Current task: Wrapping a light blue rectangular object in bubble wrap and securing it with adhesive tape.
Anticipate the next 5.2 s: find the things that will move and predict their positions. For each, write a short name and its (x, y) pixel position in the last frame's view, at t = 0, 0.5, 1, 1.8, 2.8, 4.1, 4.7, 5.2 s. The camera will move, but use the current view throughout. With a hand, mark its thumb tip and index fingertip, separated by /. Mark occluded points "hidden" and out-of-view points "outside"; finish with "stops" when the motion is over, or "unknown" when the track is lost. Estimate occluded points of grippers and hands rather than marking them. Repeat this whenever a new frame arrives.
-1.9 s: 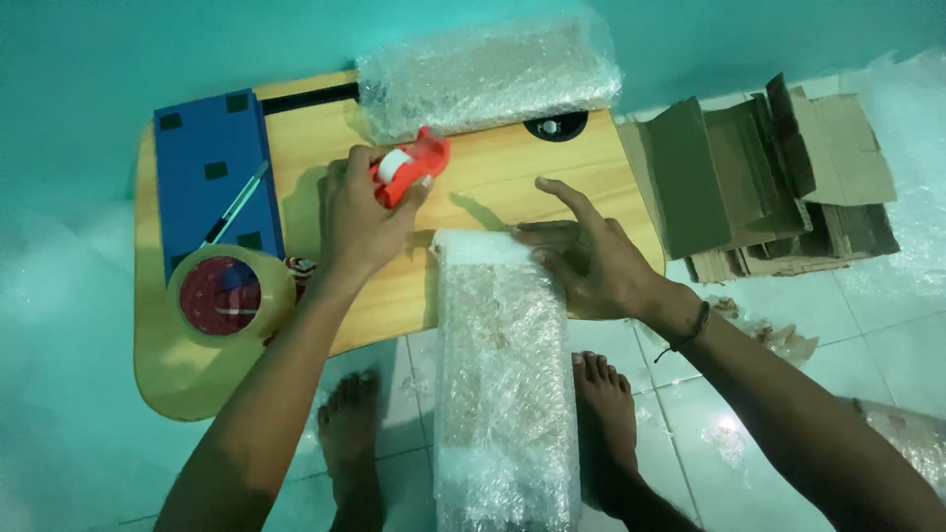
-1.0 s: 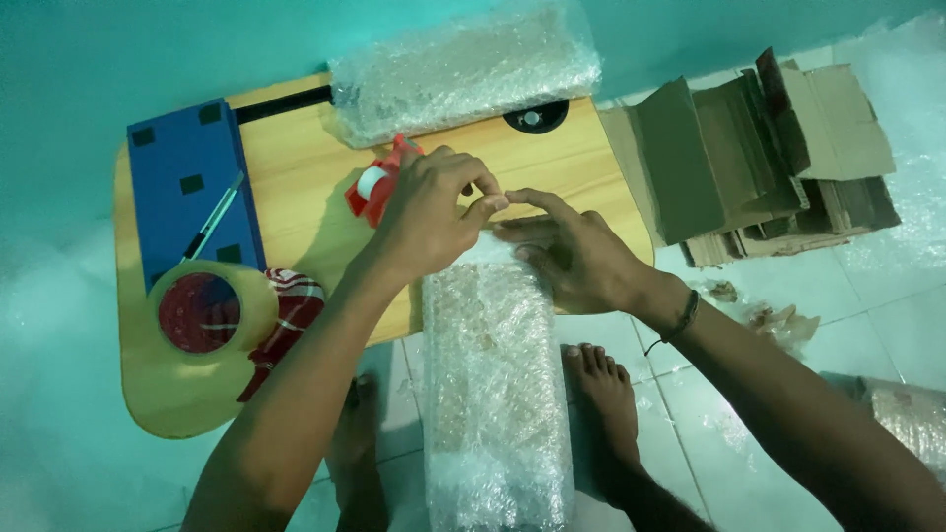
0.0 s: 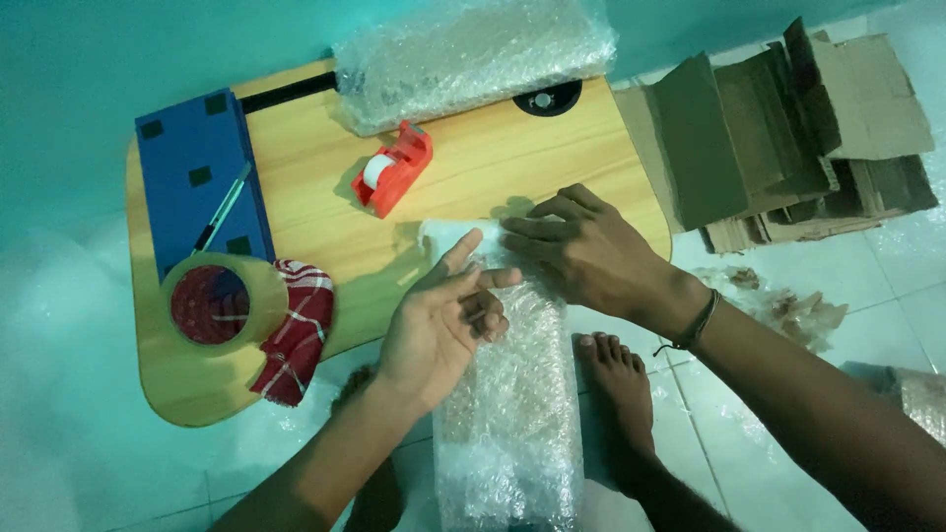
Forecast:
left hand: (474, 270)/(476, 235) (464, 276)/(478, 242) (469, 273)/(484, 247) (481, 274)/(487, 242) (479, 271)/(484, 249) (462, 255)/(471, 232) (478, 247)/(486, 259) (464, 261)/(481, 263)
right hand: (531, 256)/(514, 248) (533, 251)/(519, 246) (533, 238)/(524, 223) (541, 242)/(501, 216) (539, 244)/(520, 240) (542, 244)/(516, 222) (538, 248)/(509, 229) (547, 258)/(525, 256)

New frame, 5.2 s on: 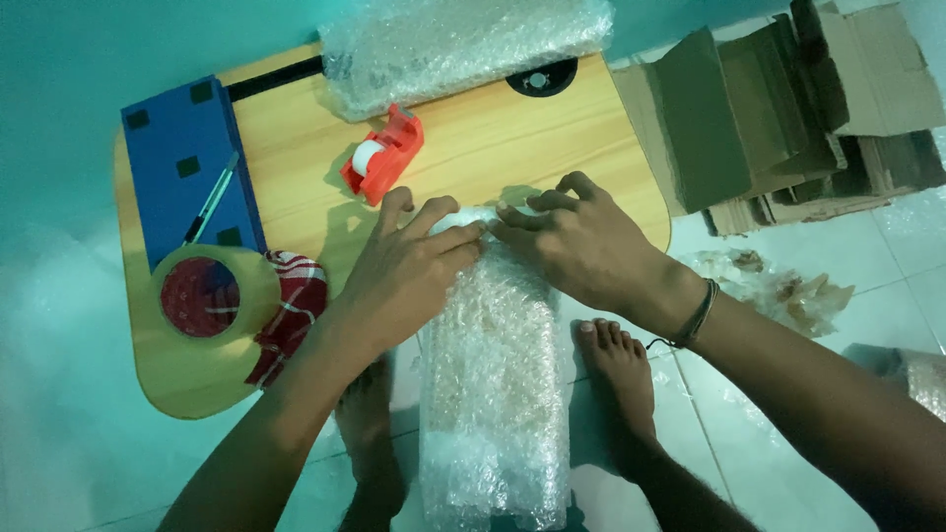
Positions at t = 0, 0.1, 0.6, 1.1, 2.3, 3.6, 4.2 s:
bubble-wrapped rectangular package: (492, 369) (493, 368) (496, 369) (490, 348) (500, 294) (505, 384) (511, 367)
left hand: (459, 251)/(476, 253) (444, 267)/(470, 259) (432, 275)/(488, 241) (431, 317)/(388, 255) (399, 350)/(398, 361) (435, 312)/(465, 256) (463, 330)/(462, 345)
right hand: (543, 245)/(522, 244) (551, 246)/(523, 244) (544, 238)/(508, 219) (562, 221)/(535, 168) (621, 258)/(647, 189) (534, 315)/(555, 338) (556, 325)/(576, 338)

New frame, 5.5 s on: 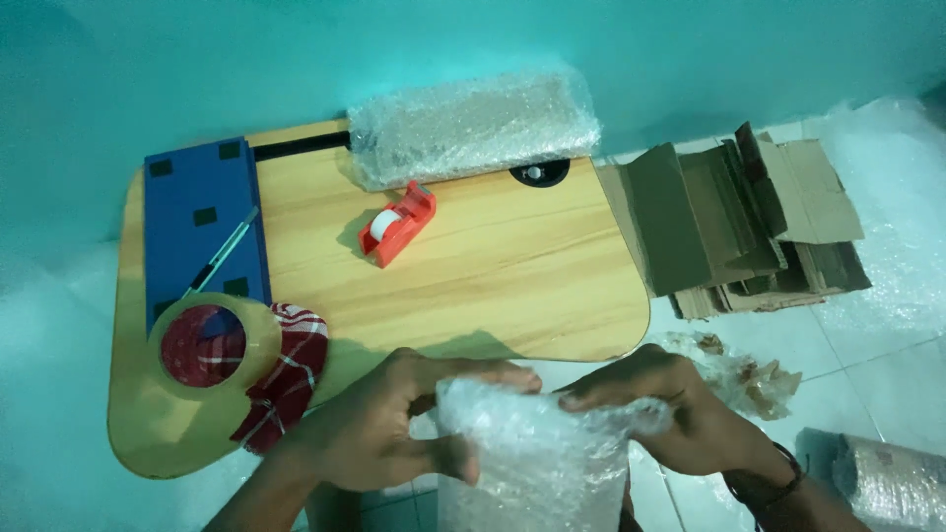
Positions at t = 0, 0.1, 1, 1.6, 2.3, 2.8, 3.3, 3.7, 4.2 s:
red tape dispenser: (398, 225) (398, 225) (398, 225) (398, 225) (398, 225) (398, 225) (398, 225) (398, 225) (405, 205)
bubble-wrapped rectangular package: (532, 470) (534, 473) (506, 445) (511, 441) (509, 420) (499, 405) (503, 403) (506, 413) (508, 413)
left hand: (487, 480)/(528, 385) (489, 446)/(522, 384) (427, 377)/(484, 339) (467, 352)/(487, 344) (477, 313)/(492, 322) (479, 306)/(487, 288) (478, 303)/(486, 298) (482, 301)/(484, 285) (399, 243)/(372, 215)
right hand: (621, 428)/(582, 410) (630, 435)/(584, 399) (597, 424)/(570, 374) (610, 343)/(581, 377) (562, 346)/(540, 322) (556, 335)/(523, 270) (559, 333)/(502, 301) (555, 321)/(501, 290) (560, 321)/(502, 291)

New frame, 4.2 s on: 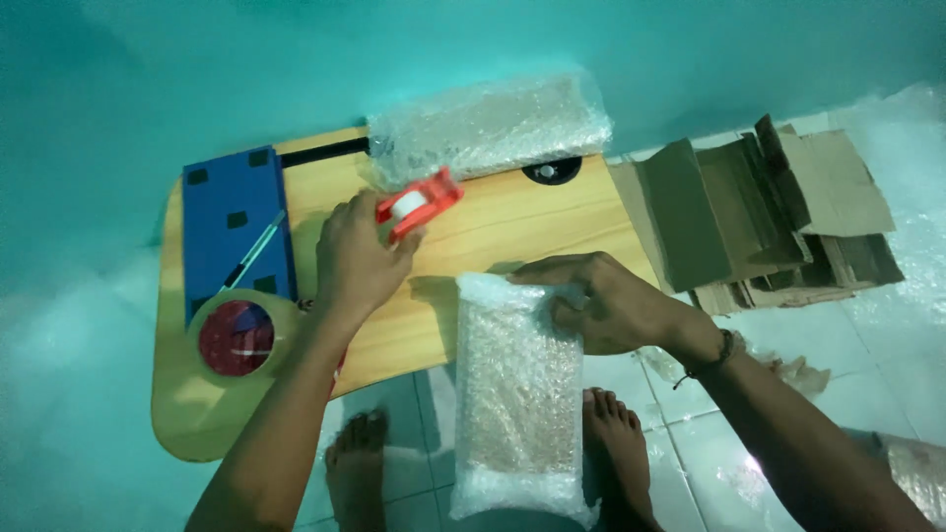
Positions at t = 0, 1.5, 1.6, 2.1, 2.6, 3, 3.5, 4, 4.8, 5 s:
red tape dispenser: (420, 202) (535, 314) (534, 314) (534, 313) (532, 314) (534, 315) (535, 315) (531, 312) stops
left hand: (414, 239)/(389, 213) (511, 332)/(519, 294) (512, 331)/(521, 294) (510, 324)/(513, 299) (511, 327)/(511, 299) (514, 335)/(519, 294) (516, 335)/(515, 295) stops
right hand: (567, 308)/(511, 280) (567, 328)/(564, 312) (569, 326)/(563, 312) (564, 311)/(565, 301) (567, 312)/(566, 303) (585, 310)/(591, 319) (589, 316)/(596, 319) (583, 322)/(583, 323) (610, 291)/(614, 296) (660, 270)/(651, 275)

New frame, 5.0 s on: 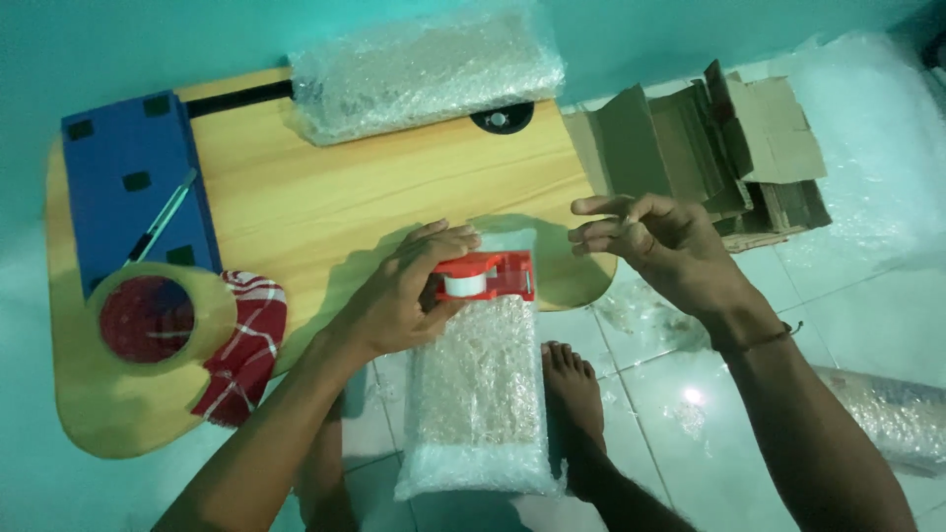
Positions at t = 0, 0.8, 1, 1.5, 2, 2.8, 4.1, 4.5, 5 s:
red tape dispenser: (483, 276) (483, 276) (409, 188) (363, 184) stops
bubble-wrapped rectangular package: (476, 366) (471, 367) (475, 365) (478, 371) (477, 374) (482, 375) (485, 381) (484, 385) (479, 391)
left hand: (474, 301)/(467, 255) (468, 297)/(456, 255) (416, 231)/(388, 179) (381, 224)/(323, 161) (489, 216)/(481, 222) (451, 292)/(472, 264) (446, 297)/(451, 258) (458, 273)/(470, 284) (454, 287)/(463, 294)
right hand: (626, 227)/(617, 233) (507, 285)/(514, 162) (512, 269)/(510, 177) (513, 273)/(503, 210) (513, 275)/(501, 206) (518, 303)/(491, 262) (515, 281)/(481, 256) (509, 271)/(514, 276) (514, 284)/(507, 285)

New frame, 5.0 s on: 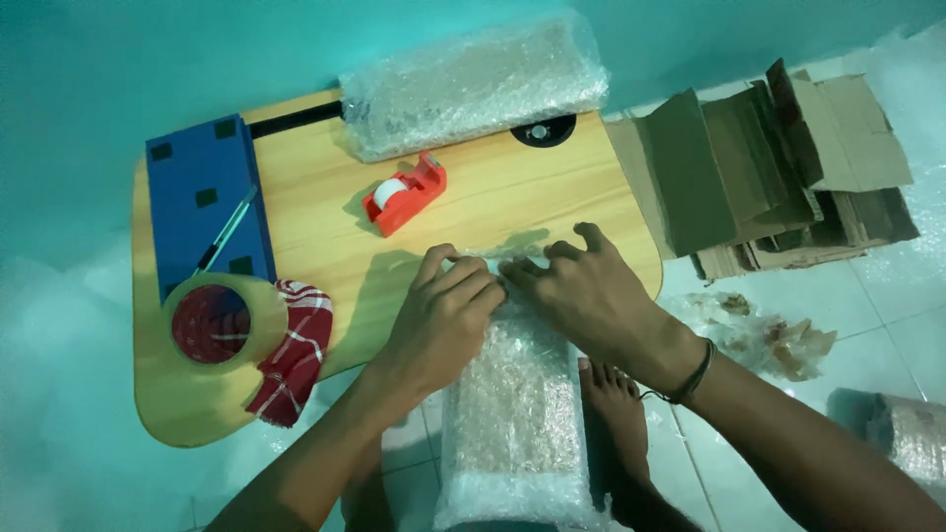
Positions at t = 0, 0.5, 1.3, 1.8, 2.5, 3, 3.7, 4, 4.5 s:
bubble-wrapped rectangular package: (513, 395) (510, 392) (510, 390) (514, 387) (525, 368) (529, 367) (516, 349) (504, 307) (481, 214)
left hand: (490, 292)/(498, 299) (493, 297)/(496, 303) (459, 300)/(502, 253) (490, 270)/(497, 227) (466, 386)/(431, 404) (486, 439)/(501, 423) (415, 398)/(427, 374) (354, 349)/(380, 328) (382, 231)/(343, 205)
right hand: (550, 290)/(542, 290) (553, 285)/(548, 291) (524, 304)/(524, 271) (544, 292)/(525, 258) (571, 288)/(543, 192) (551, 287)/(572, 184) (626, 269)/(598, 262) (626, 268)/(616, 271) (609, 180)/(646, 148)

